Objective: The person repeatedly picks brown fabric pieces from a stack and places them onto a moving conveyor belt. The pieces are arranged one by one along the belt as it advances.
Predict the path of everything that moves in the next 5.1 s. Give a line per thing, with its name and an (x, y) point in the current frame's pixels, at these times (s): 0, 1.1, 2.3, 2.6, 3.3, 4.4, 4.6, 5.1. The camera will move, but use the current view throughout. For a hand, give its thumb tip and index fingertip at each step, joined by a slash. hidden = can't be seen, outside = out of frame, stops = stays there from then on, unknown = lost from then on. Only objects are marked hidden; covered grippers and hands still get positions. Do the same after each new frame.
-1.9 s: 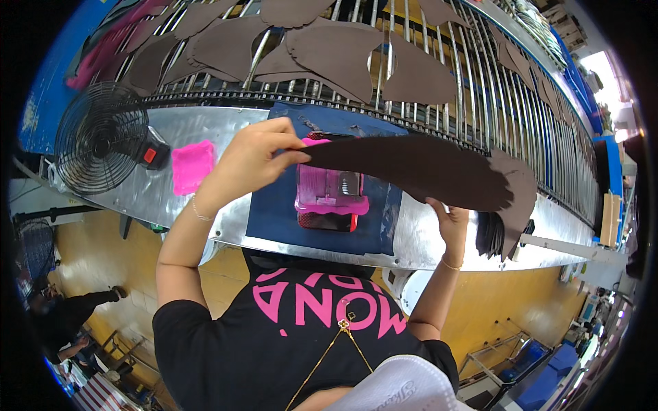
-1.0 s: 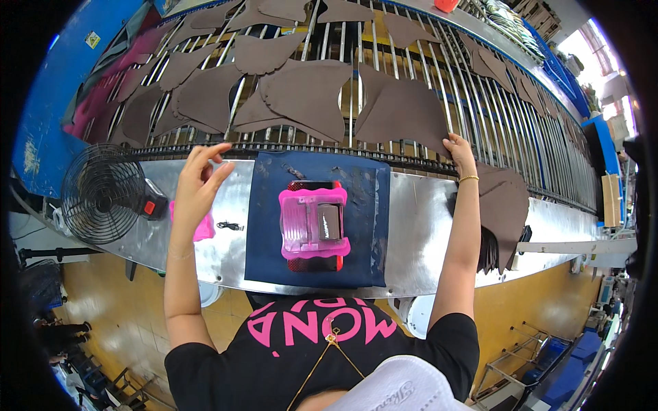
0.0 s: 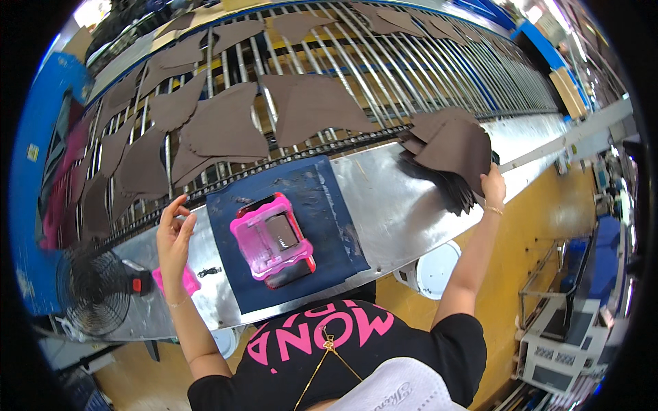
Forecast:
brown scalloped fabric piece: (459, 150) (230, 189) (315, 71) (290, 84) (271, 95) stops
brown scalloped fabric piece: hidden (450, 151) (450, 151) (450, 151) (456, 152) (455, 147) (459, 148) (198, 155)
left hand: (193, 217)/(185, 196) (176, 272)/(173, 269) (184, 111)/(167, 74) (150, 204)/(127, 181) (182, 201)/(158, 177) (203, 210)/(173, 181) (203, 208)/(174, 177) (176, 207)/(175, 192)
right hand: (483, 173)/(490, 167) (310, 214)/(309, 210) (329, 106)/(337, 92) (299, 102)/(302, 104) (472, 177)/(484, 180) (477, 173)/(492, 173) (489, 170)/(494, 159) (328, 165)/(326, 141)

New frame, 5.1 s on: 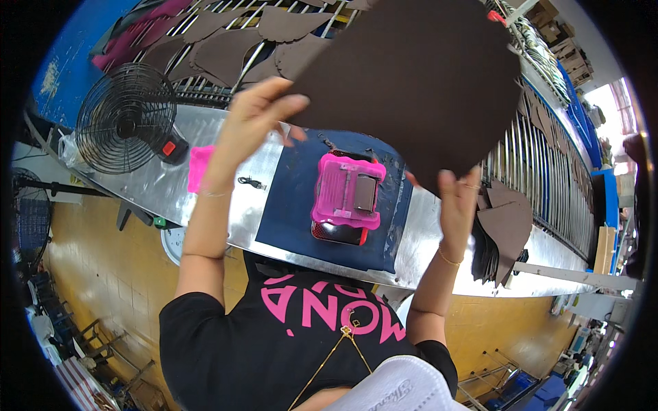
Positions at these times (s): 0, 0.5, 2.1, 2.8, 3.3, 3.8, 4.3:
brown scalloped fabric piece: (416, 84) (333, 124) (369, 33) (362, 31) stops
brown scalloped fabric piece: (508, 230) (508, 230) (510, 209) (506, 225) (504, 227) (505, 225) (515, 229)
left hand: (300, 103)/(302, 91) (227, 153)/(226, 154) (356, 59)/(349, 54) (351, 55)/(347, 61) (311, 85)/(313, 89) (294, 104)/(298, 108) (303, 103)/(305, 106)
right hand: (441, 169)/(451, 151) (391, 189)/(389, 185) (522, 221)/(522, 219) (514, 253)/(515, 254) (507, 246)/(513, 258) (507, 245)/(515, 260) (536, 256)/(541, 256)

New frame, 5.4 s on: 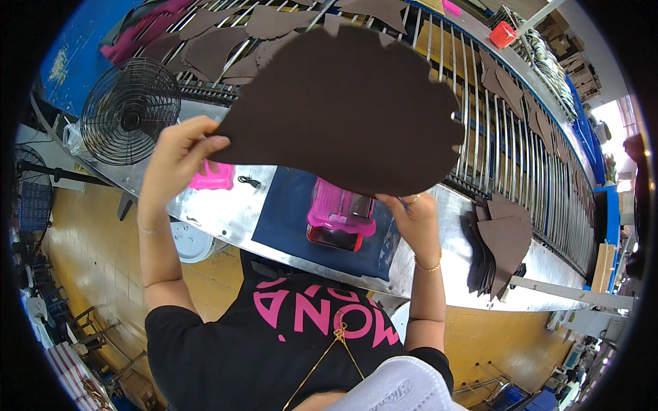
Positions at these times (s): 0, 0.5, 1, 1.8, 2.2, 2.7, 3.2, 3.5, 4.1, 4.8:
brown scalloped fabric piece: (344, 111) (455, 243) (494, 165) (394, 93) (386, 85) stops
brown scalloped fabric piece: (507, 240) (507, 240) (507, 240) (502, 246) (535, 181) (354, 99) (418, 204) (461, 252) (467, 126) (440, 118)
left hand: (222, 140)/(223, 137) (365, 201)/(365, 195) (462, 124)/(455, 125) (371, 92)/(355, 84) (403, 131)/(405, 110) (214, 111)/(215, 110) (321, 173)/(319, 168) (386, 205)/(386, 195) (302, 108)/(309, 87) (296, 115)/(303, 93)
right hand: (381, 199)/(381, 191) (466, 264)/(468, 258) (531, 259)/(533, 255) (503, 278)/(513, 285) (542, 253)/(545, 248) (374, 190)/(377, 184) (424, 238)/(428, 231) (469, 274)/(470, 272) (452, 147)/(457, 144) (504, 270)/(507, 280)

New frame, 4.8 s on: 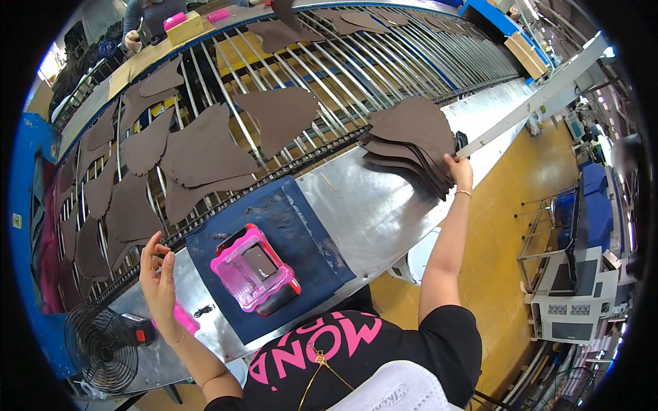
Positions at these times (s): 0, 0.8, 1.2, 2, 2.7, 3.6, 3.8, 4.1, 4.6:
brown scalloped fabric piece: (417, 128) (408, 124) (226, 142) (234, 225) (313, 116) (239, 144) stops
brown scalloped fabric piece: hidden hidden hidden (385, 135) (385, 135) (385, 135) (407, 129) stops
left hand: (169, 255)/(157, 235) (183, 261)/(172, 241) (192, 239)/(175, 217) (184, 301)/(179, 300) (233, 225)/(217, 206) (168, 280)/(153, 267) (175, 272)/(161, 258) (176, 276)/(160, 260) (187, 267)/(164, 246)
right hand: (442, 154)/(454, 156) (438, 135)/(441, 131) (364, 150)/(350, 132) (304, 229)/(303, 226) (402, 127)/(400, 117) (404, 116)/(413, 109) (436, 151)/(452, 152) (434, 152)/(455, 157) (447, 141)/(458, 138)

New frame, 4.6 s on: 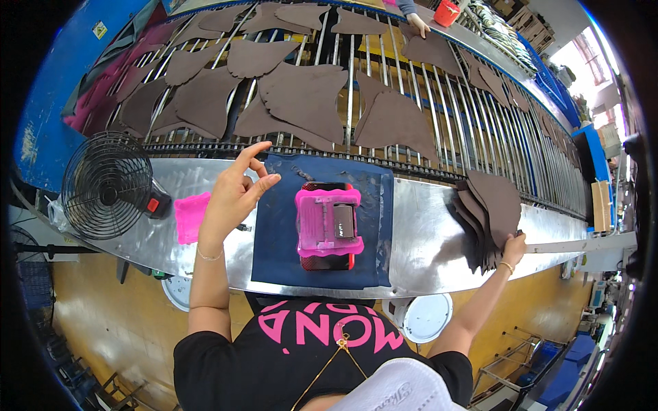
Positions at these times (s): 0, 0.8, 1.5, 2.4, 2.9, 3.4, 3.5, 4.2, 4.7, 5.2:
brown scalloped fabric piece: (498, 203) (441, 134) (328, 177) (454, 192) (395, 90) (368, 96) stops
brown scalloped fabric piece: hidden hidden (500, 210) (500, 210) (500, 210) (500, 210) (500, 210) (503, 207) (496, 205) (476, 124)
left hand: (275, 179)/(266, 145) (301, 158)/(286, 116) (242, 205)/(240, 201) (459, 121)/(461, 115) (282, 132)/(267, 90) (221, 169)/(202, 144) (229, 167)/(210, 140) (239, 168)/(226, 137) (245, 177)/(229, 143) (297, 168)/(281, 122)
right hand: (511, 234)/(519, 237) (486, 184)/(484, 175) (387, 216)/(385, 211) (494, 209)/(497, 201) (405, 123)/(405, 118) (451, 139)/(450, 143) (485, 172)/(485, 175) (497, 237)/(512, 245) (495, 231)/(507, 243) (482, 187)/(482, 173)

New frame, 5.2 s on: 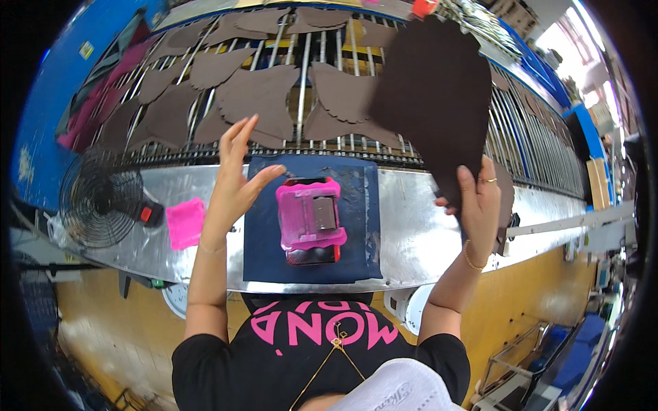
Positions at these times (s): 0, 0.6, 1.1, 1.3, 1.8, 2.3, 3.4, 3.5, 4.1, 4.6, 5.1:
brown scalloped fabric piece: (437, 98) (264, 159) (403, 213) (455, 188) (419, 143) (292, 53) (280, 59) stops
brown scalloped fabric piece: hidden (487, 184) (487, 184) (487, 184) (487, 184) (487, 184) (487, 189) (494, 177) (323, 99) (331, 185) (468, 201)
left hand: (275, 165)/(256, 122) (176, 203)/(177, 200) (313, 202)/(313, 196) (360, 215)/(367, 192) (376, 126)/(369, 126) (281, 74)/(280, 71) (220, 125)/(223, 122) (246, 136)/(249, 131) (200, 128)/(203, 120) (234, 207)/(232, 201) (376, 221)/(377, 199)
right hand: (464, 167)/(463, 154) (336, 203)/(334, 198) (434, 233)/(436, 227) (500, 233)/(502, 224) (513, 141)/(517, 114) (497, 200)/(506, 186) (494, 224)/(504, 230) (507, 209)/(510, 206) (363, 187)/(365, 176) (383, 211)/(381, 205) (496, 241)/(497, 234)

